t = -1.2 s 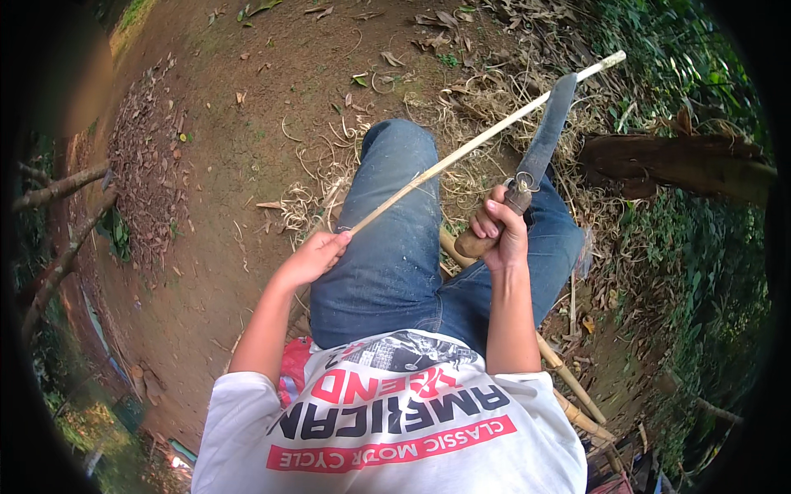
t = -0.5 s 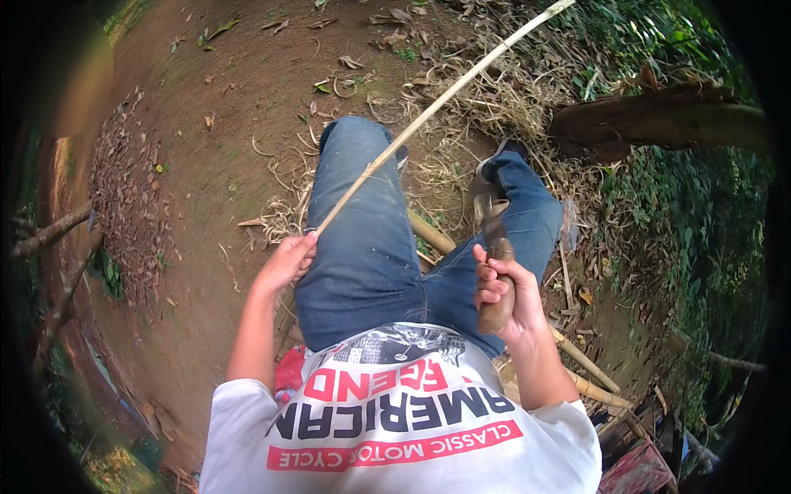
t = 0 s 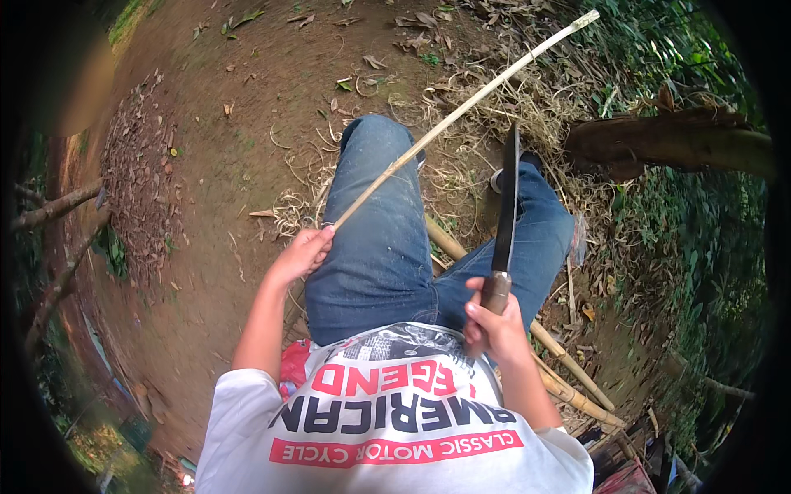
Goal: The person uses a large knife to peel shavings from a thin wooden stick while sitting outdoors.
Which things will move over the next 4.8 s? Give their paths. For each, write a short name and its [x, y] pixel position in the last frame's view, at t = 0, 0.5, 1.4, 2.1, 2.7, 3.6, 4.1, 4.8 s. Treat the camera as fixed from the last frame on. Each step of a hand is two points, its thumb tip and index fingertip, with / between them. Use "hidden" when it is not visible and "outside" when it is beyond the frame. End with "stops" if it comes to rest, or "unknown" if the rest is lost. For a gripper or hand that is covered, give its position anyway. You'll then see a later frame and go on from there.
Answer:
large machete knife with wooden handle: [503, 241] [364, 162] [348, 168] [438, 102] [395, 158] [362, 157] [377, 139] [444, 99]
thin pale wooden stick: [450, 119] [458, 121] [451, 128] [460, 126] [453, 128] [446, 128] [455, 123] [463, 98]
left hand: [330, 226]/[317, 251] [333, 227]/[320, 252] [342, 226]/[326, 257] [353, 221]/[338, 251] [345, 219]/[330, 252] [339, 221]/[324, 251] [342, 218]/[324, 245] [329, 216]/[313, 242]
right hand: [468, 306]/[470, 287] [400, 216]/[427, 206] [392, 210]/[430, 204] [457, 160]/[483, 177] [452, 193]/[485, 189] [420, 187]/[450, 181] [428, 175]/[461, 169] [490, 137]/[513, 144]

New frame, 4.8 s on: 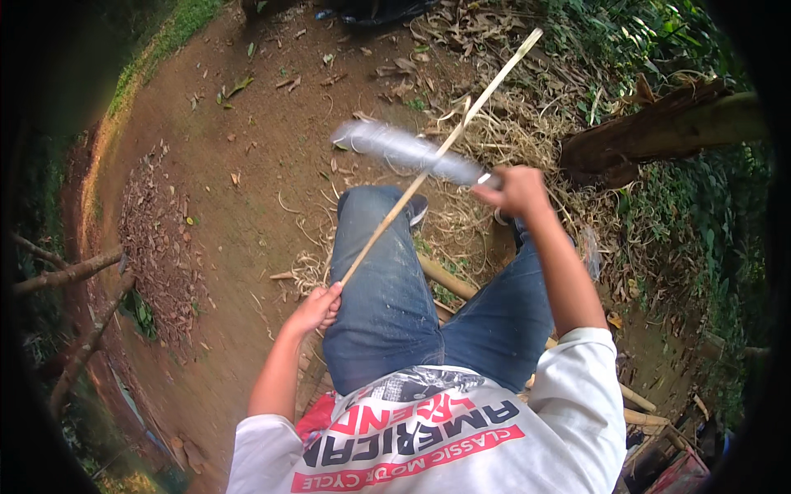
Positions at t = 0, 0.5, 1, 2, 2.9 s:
large machete knife with wooden handle: [424, 156] [391, 185] [458, 93] [535, 82] [471, 134]
thin pale wooden stick: [442, 149] [446, 154] [457, 138] [472, 148] [482, 144]
left hand: [337, 282]/[327, 307] [340, 279]/[325, 304] [344, 272]/[327, 298] [351, 269]/[334, 296] [354, 269]/[333, 293]
right hand: [472, 186]/[498, 184] [444, 209]/[474, 200] [494, 149]/[509, 153] [557, 125]/[574, 138] [519, 176]/[540, 168]

